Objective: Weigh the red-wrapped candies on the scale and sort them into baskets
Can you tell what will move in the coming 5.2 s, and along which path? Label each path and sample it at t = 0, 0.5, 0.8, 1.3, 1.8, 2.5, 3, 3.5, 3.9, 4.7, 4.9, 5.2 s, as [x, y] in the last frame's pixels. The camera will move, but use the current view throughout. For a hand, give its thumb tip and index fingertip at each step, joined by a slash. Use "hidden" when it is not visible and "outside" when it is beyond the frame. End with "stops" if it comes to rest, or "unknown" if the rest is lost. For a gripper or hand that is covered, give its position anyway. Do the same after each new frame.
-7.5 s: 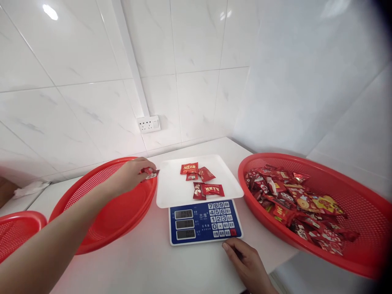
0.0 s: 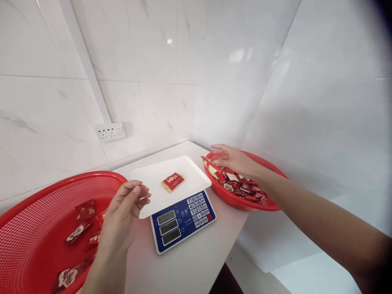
red candy packet with gold ends: [173, 181] [173, 181] [173, 181] [173, 181] [178, 179] [198, 163] hidden hidden hidden hidden hidden hidden
red and cream candy packet: [213, 169] [160, 193] [167, 186] [164, 173] stops
left hand: [140, 187]/[141, 183] [161, 193]/[159, 185] [160, 193]/[157, 181] [144, 184]/[127, 173] [141, 184]/[125, 172] [146, 184]/[138, 174] [155, 186]/[144, 174] [154, 186]/[143, 173] [153, 185]/[141, 173] [156, 187]/[144, 174] [159, 188]/[148, 175] [154, 187]/[144, 174]
right hand: [215, 163]/[210, 148] [166, 187]/[160, 183] [170, 185]/[169, 188] [173, 179]/[169, 170] [179, 185]/[176, 184] [205, 163]/[197, 156] [240, 192]/[231, 185] [234, 187]/[230, 185] [235, 176]/[237, 179] [222, 188]/[222, 185] unknown

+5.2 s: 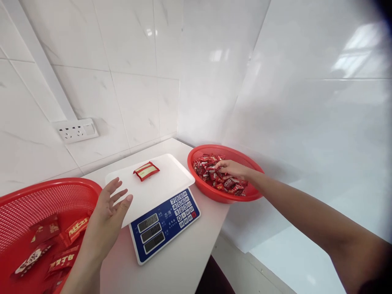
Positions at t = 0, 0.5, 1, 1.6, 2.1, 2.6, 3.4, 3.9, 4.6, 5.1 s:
oblong red candy with white label: hidden [215, 160] [172, 161] [143, 195] stops
red candy with dark label: hidden hidden [182, 175] [164, 176] stops
small red wrapped candy: hidden hidden hidden [166, 168] [172, 180] [158, 199] [155, 179] [157, 184] stops
left hand: [130, 192]/[120, 178] [129, 192]/[119, 178] [128, 195]/[119, 180] [125, 195]/[117, 180] [127, 195]/[118, 180] [123, 195]/[115, 181] [124, 196]/[116, 181] [128, 198]/[123, 182] [117, 193]/[113, 182] [118, 193]/[112, 182]
right hand: [218, 173]/[215, 171] [221, 167]/[218, 165] [183, 168]/[178, 167] [165, 170]/[157, 165] [162, 174]/[157, 172] [158, 189]/[154, 187] [155, 183]/[144, 173] [151, 193]/[148, 177] unknown

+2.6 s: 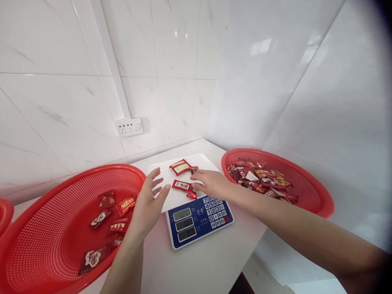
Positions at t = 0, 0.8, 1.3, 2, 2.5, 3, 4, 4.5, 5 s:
small red wrapped candy: [192, 193] [189, 175] [190, 179] stops
red wrapped candy: hidden hidden hidden hidden hidden hidden [211, 168] [184, 180] [184, 180]
left hand: [168, 183]/[160, 169] [168, 183]/[161, 170] [171, 185]/[166, 172] [164, 180]/[160, 170] [164, 180]/[159, 170] [166, 180]/[161, 171] [163, 181]/[159, 172] [159, 181]/[156, 171] [174, 184]/[170, 173]
right hand: [193, 183]/[189, 182] [190, 178]/[180, 167] [186, 186]/[183, 171] unknown

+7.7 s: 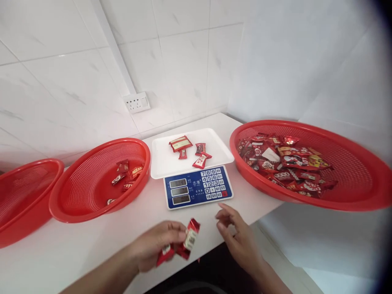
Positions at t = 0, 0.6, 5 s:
left hand: [188, 232]/[187, 237] [174, 220]/[180, 234] unknown
right hand: [220, 222]/[217, 205] [191, 226]/[191, 233] [193, 219]/[189, 218]

